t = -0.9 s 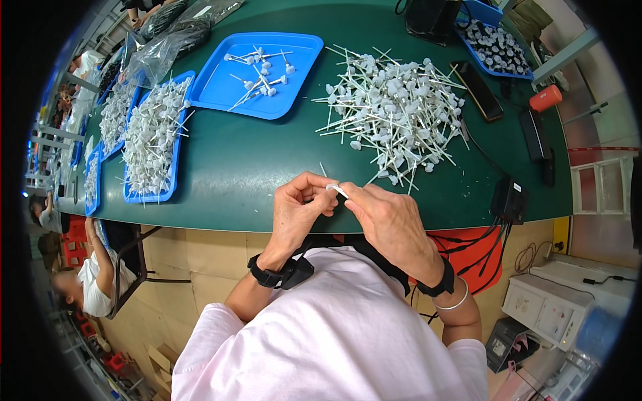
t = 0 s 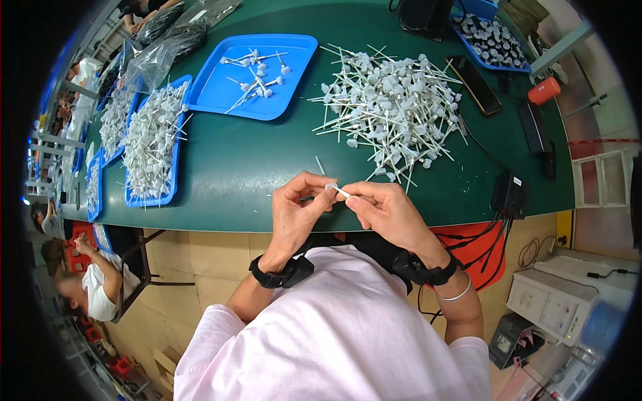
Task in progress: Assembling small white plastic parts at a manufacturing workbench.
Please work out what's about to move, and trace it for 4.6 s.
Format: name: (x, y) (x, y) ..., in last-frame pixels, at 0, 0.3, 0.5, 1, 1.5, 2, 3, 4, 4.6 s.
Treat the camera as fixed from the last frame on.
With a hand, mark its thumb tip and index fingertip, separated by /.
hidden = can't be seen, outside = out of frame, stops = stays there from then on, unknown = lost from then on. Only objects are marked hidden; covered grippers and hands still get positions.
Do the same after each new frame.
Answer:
white-tipped tweezers: (346, 194) (347, 197) (347, 197) (348, 198) (349, 201) (356, 196) (348, 188) (345, 188) (360, 188)
right hand: (349, 200)/(340, 197) (349, 200)/(337, 208) (348, 199)/(334, 203) (349, 202)/(339, 204) (358, 196)/(339, 209) (359, 201)/(352, 192) (359, 199)/(355, 182) (367, 210)/(356, 182) (370, 202)/(366, 179)

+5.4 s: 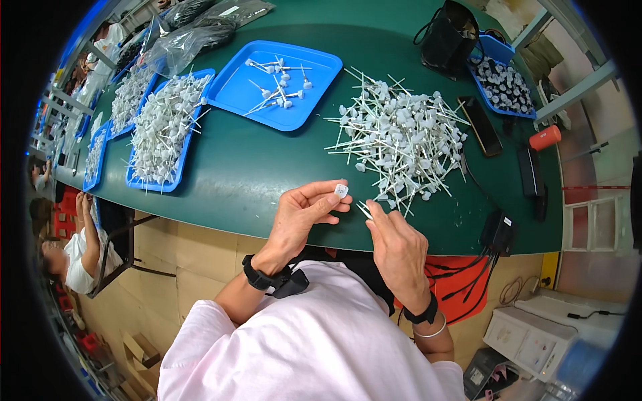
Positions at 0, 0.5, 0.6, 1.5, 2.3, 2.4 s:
white-tipped tweezers: (366, 212) (360, 219) (362, 219) (371, 215) (346, 207) (347, 207)
white plastic part with stem: (341, 190) (250, 62) stops
white plastic part with stem: (360, 166) (360, 166) (360, 166) (336, 199) stops
left hand: (336, 195)/(342, 184) (275, 106)/(272, 86) (282, 112)/(283, 90) (335, 199)/(329, 197) (335, 206)/(342, 194) (336, 206)/(342, 194)
right hand: (371, 225)/(371, 202) (363, 232)/(364, 210) (366, 233)/(368, 211) (371, 227)/(373, 204) (354, 217)/(352, 202) (354, 217)/(352, 202)

